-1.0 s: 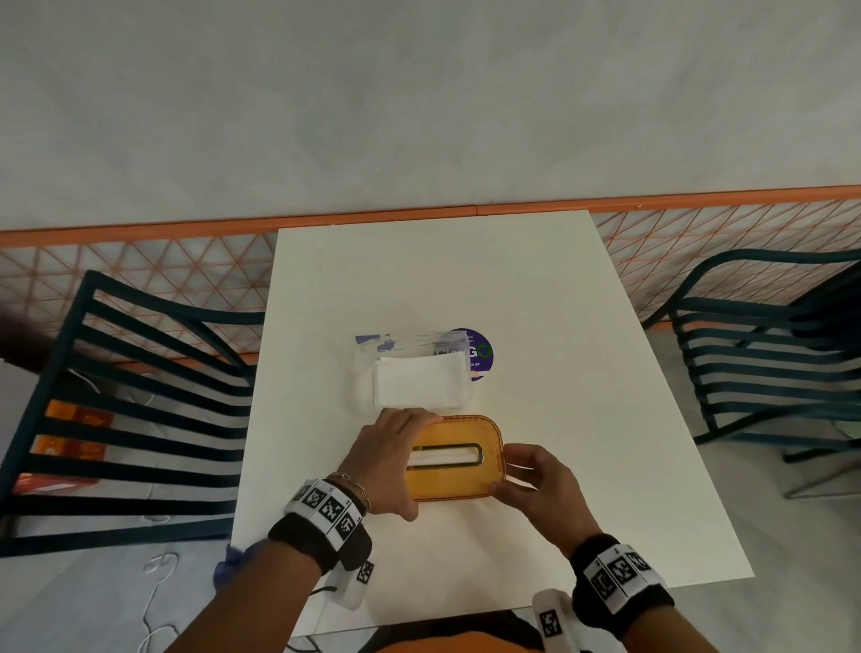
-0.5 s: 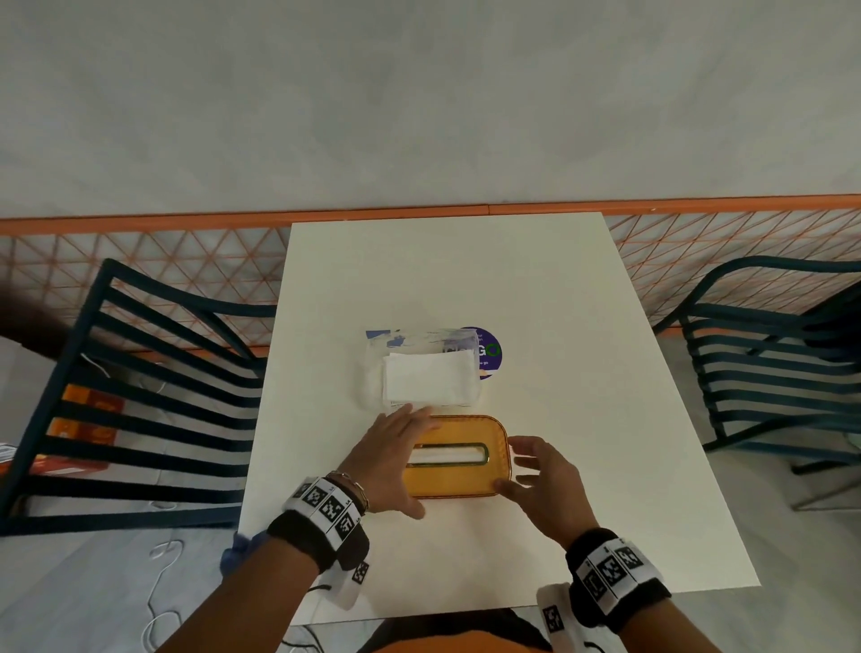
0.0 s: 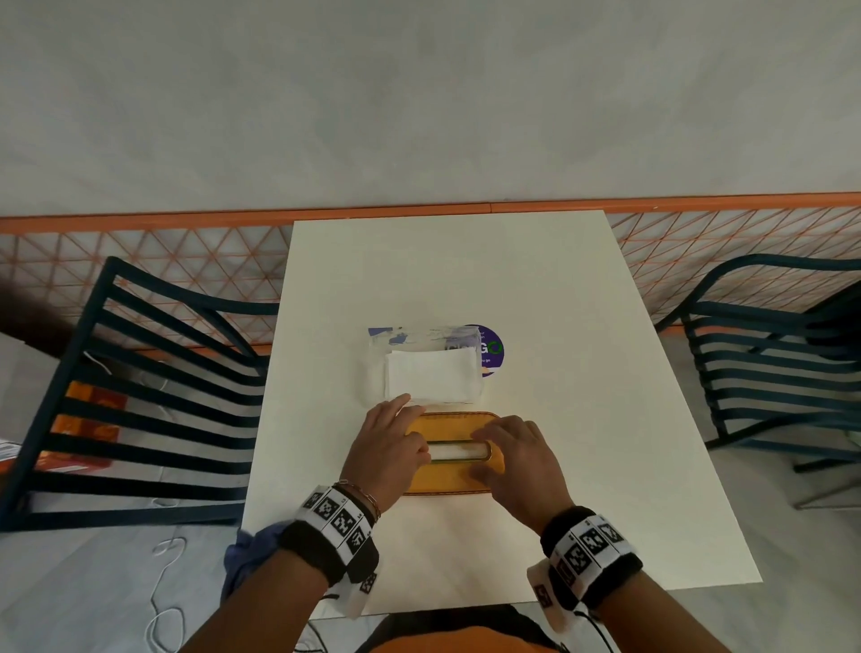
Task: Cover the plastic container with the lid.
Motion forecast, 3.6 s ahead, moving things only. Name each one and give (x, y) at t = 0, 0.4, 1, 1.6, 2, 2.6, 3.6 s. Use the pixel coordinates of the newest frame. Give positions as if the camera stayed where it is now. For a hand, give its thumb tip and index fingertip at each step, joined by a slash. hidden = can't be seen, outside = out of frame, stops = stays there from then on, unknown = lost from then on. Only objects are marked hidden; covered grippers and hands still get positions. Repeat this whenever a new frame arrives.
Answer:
white tissue sheet: (453, 451) (449, 447) (453, 446) (442, 442) (444, 440) (439, 437) (442, 432)
left hand: (425, 458)/(416, 460) (415, 449)/(404, 455) (428, 431)/(428, 430) (441, 449)/(434, 426) (431, 434)/(430, 420) (404, 432)/(409, 431) (391, 462)/(391, 461)
right hand: (473, 470)/(473, 437) (476, 483)/(475, 442) (468, 467)/(456, 436) (461, 447)/(458, 432) (446, 450)/(454, 443) (475, 445)/(470, 441) (504, 465)/(493, 441)

